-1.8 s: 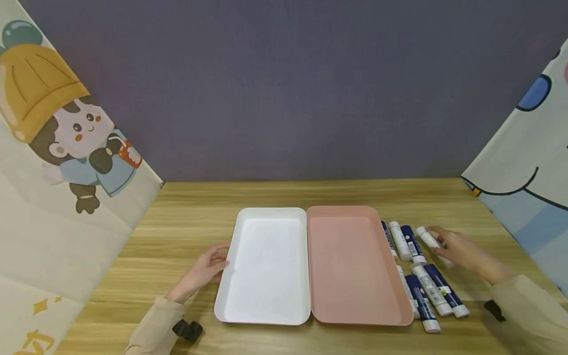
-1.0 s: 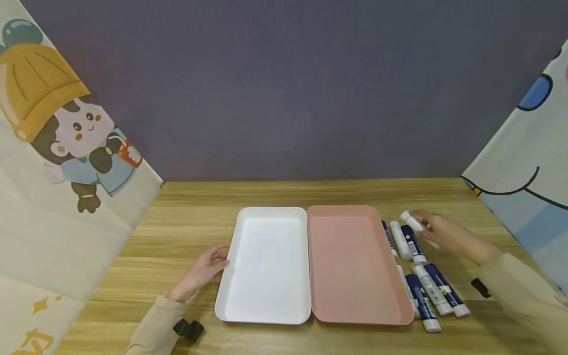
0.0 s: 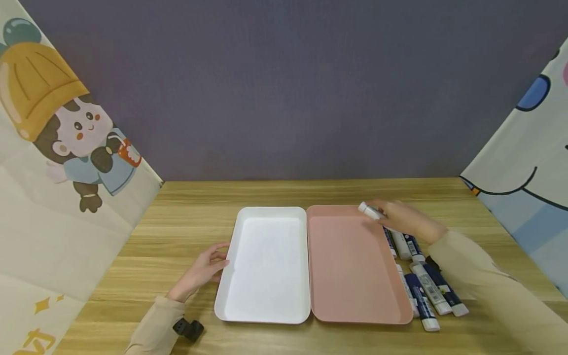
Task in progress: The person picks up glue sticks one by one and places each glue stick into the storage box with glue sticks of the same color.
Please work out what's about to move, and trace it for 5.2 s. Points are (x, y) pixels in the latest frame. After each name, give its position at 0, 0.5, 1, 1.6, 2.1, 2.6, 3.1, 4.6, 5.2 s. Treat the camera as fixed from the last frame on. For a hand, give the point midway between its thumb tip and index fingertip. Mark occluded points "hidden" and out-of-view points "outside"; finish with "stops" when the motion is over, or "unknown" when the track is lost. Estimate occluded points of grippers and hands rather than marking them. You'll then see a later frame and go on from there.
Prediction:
white glue stick: (375, 215) (359, 209) (345, 212) (334, 223) (334, 224) (333, 225) (334, 224) (337, 218) (337, 218)
right hand: (375, 214) (360, 209) (344, 213) (332, 223) (332, 221) (332, 222) (332, 219) (356, 225) (381, 224)

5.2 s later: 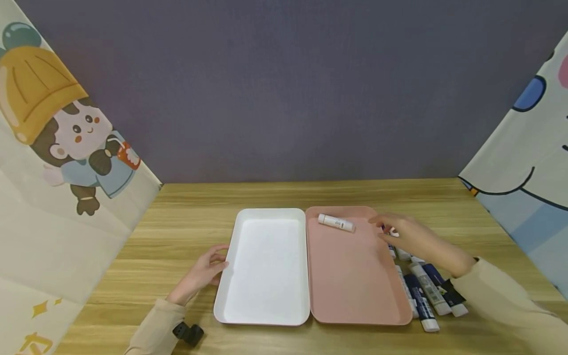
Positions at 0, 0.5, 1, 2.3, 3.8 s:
right hand: (379, 230) (399, 237) (418, 246) (442, 273) (440, 279)

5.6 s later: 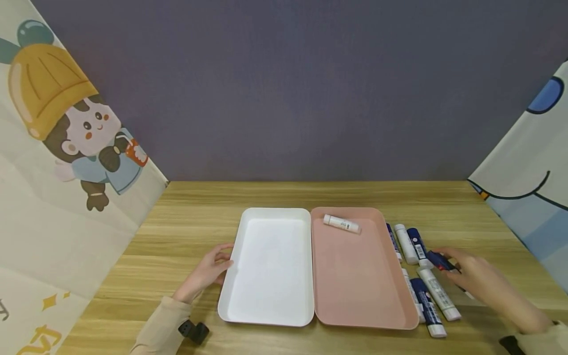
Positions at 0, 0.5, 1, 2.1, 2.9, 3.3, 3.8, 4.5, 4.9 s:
navy blue glue stick: (448, 270) (434, 260) (415, 248) (366, 225) (323, 228) (301, 230) (284, 228) (272, 231) (274, 231)
right hand: (444, 264) (428, 255) (408, 246) (359, 226) (326, 229) (299, 232) (281, 231) (265, 230) (265, 230)

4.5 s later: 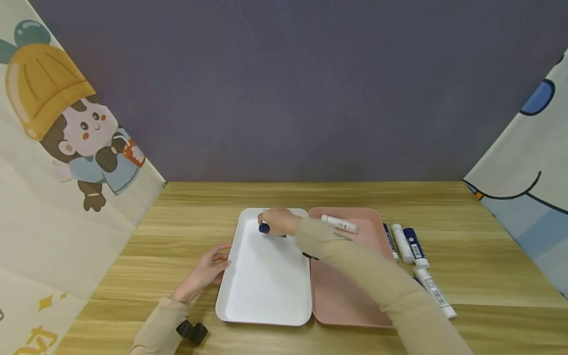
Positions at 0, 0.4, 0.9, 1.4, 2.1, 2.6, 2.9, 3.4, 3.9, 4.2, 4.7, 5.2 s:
right hand: (265, 231) (264, 231) (267, 234) (269, 229) (268, 227) (285, 229) (304, 223) (331, 219) (360, 216) (375, 216) (395, 217) (406, 222)

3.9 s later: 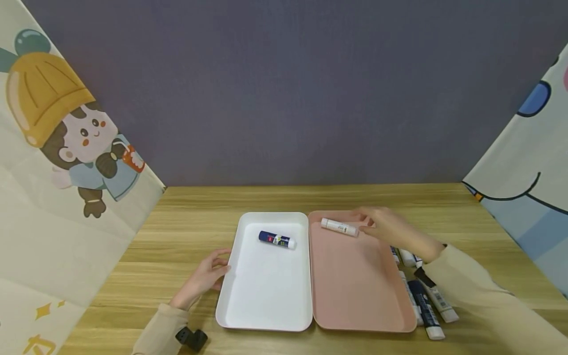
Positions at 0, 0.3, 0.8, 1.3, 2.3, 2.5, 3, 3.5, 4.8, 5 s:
navy blue glue stick: (419, 261) (419, 261) (419, 261) (419, 261) (419, 261) (419, 261) (427, 231) (426, 232) (426, 221) (425, 218)
right hand: (359, 223) (374, 223) (395, 224) (406, 230) (420, 230) (419, 232) (417, 232) (417, 233) (417, 224) (415, 222)

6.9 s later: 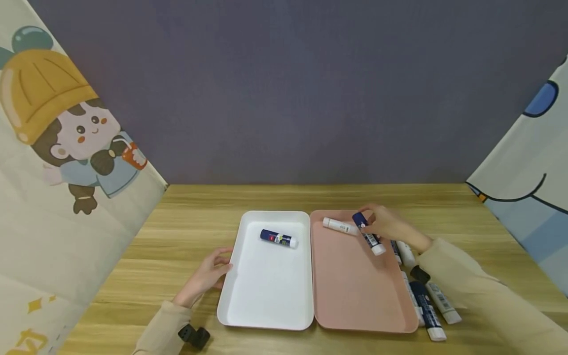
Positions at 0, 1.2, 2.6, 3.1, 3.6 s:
navy blue glue stick: (368, 234) (331, 231) (301, 231) (284, 247) (283, 254)
right hand: (364, 220) (324, 220) (292, 223) (274, 239) (271, 253)

